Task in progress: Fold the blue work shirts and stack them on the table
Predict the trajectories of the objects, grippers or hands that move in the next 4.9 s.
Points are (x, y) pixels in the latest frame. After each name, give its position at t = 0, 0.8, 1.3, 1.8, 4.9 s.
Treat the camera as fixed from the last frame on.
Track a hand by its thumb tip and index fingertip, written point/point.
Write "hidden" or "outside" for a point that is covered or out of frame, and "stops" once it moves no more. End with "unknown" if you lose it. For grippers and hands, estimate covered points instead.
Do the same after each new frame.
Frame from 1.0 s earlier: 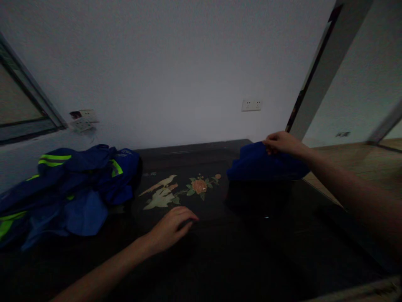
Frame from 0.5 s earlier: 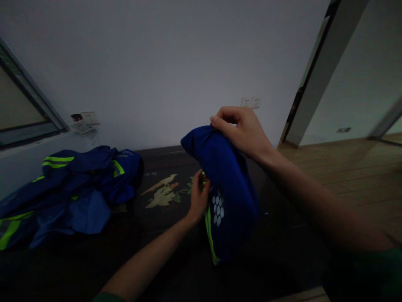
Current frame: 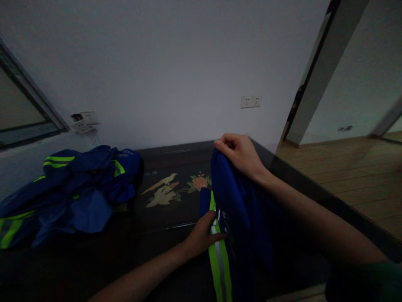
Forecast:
blue work shirt with reflective stripes: (239, 222) (203, 125) (206, 185) (200, 218) hidden
right hand: (214, 141)/(222, 151) (271, 72)/(270, 91) (233, 60)/(244, 84) (223, 139)/(233, 144) (211, 236)/(206, 239)

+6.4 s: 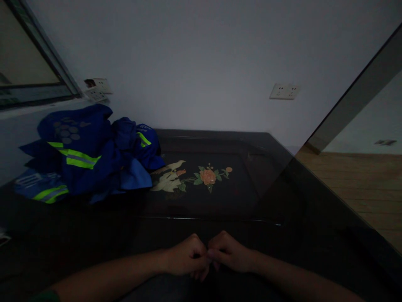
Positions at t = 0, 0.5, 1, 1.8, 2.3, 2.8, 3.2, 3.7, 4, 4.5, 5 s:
left hand: (213, 258)/(199, 283) (212, 249)/(202, 269) (213, 250)/(201, 273) (212, 251)/(200, 273) (210, 253)/(197, 273) (210, 252)/(197, 273) (211, 252)/(198, 273) (210, 252)/(198, 272) (210, 252)/(198, 272) (214, 257)/(199, 274) (213, 260)/(199, 275)
right hand: (207, 254)/(218, 272) (209, 252)/(211, 268) (208, 252)/(214, 271) (209, 254)/(216, 272) (208, 257)/(216, 272) (207, 257)/(216, 273) (208, 257)/(216, 273) (207, 255)/(215, 273) (208, 255)/(215, 272) (208, 257)/(215, 274) (207, 255)/(216, 275)

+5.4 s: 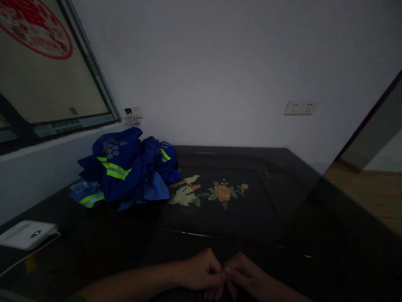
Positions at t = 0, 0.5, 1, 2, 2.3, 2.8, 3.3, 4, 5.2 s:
blue work shirt with reflective stripes: (117, 165) (115, 164) (137, 182) (206, 237) (204, 233) (208, 243) (219, 258) (224, 259) hidden
left hand: (228, 275)/(214, 299) (118, 176)/(117, 170) unknown
right hand: (224, 267)/(231, 299) (220, 275)/(224, 301) (216, 281)/outside (264, 200)/(264, 191) (286, 199)/(284, 190) (298, 206)/(293, 201) (307, 216)/(296, 206) (270, 208)/(268, 207) unknown

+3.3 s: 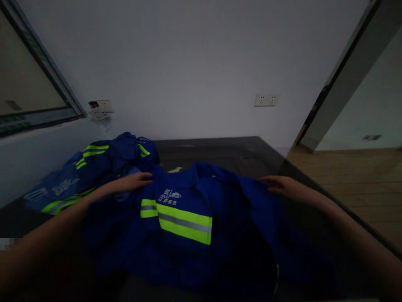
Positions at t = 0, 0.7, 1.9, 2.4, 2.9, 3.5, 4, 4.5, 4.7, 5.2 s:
blue work shirt with reflective stripes: (201, 231) (206, 232) hidden hidden (198, 187) (198, 227) (198, 227) (202, 224) stops
right hand: (266, 185)/(260, 179) (242, 185)/(241, 185) unknown

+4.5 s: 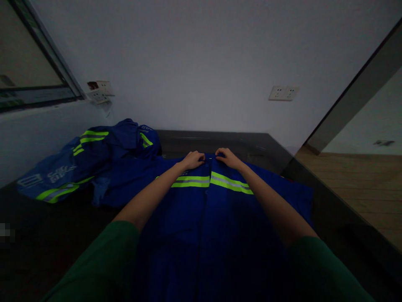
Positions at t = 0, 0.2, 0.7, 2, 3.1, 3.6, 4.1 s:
blue work shirt with reflective stripes: (204, 222) (206, 222) (206, 222) (205, 219) (210, 237) (208, 235) (214, 258)
left hand: (203, 163)/(204, 161) (206, 163)/(206, 162) (204, 166)/(206, 165) (195, 161)/(195, 155) outside outside outside
right hand: (217, 158)/(215, 157) (215, 157)/(213, 156) (211, 163)/(210, 162) (209, 161)/(208, 160) (207, 181)/(207, 174) outside outside

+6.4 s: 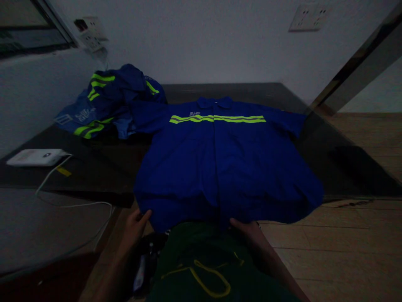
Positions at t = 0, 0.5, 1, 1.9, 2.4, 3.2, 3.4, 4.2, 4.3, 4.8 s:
blue work shirt with reflective stripes: (215, 161) (217, 161) (215, 155) (217, 156) (214, 154) (215, 169) (229, 155) (235, 160) stops
left hand: (152, 210)/(148, 208) (145, 209)/(136, 211) (211, 179)/(217, 173) (184, 170)/(192, 165) (133, 190)/(140, 200) (132, 237)/(133, 231) (179, 238)/(186, 229) (197, 241)/(211, 230) (198, 246)/(212, 240) (210, 230)/(210, 225)
right hand: (230, 218)/(230, 209) (230, 231)/(227, 216) (223, 174)/(213, 173) (222, 174)/(212, 168) (151, 129)/(145, 117) (174, 87)/(165, 75) (217, 96)/(213, 74) (225, 121)/(224, 110) (227, 117)/(225, 106) (231, 122)/(228, 113)

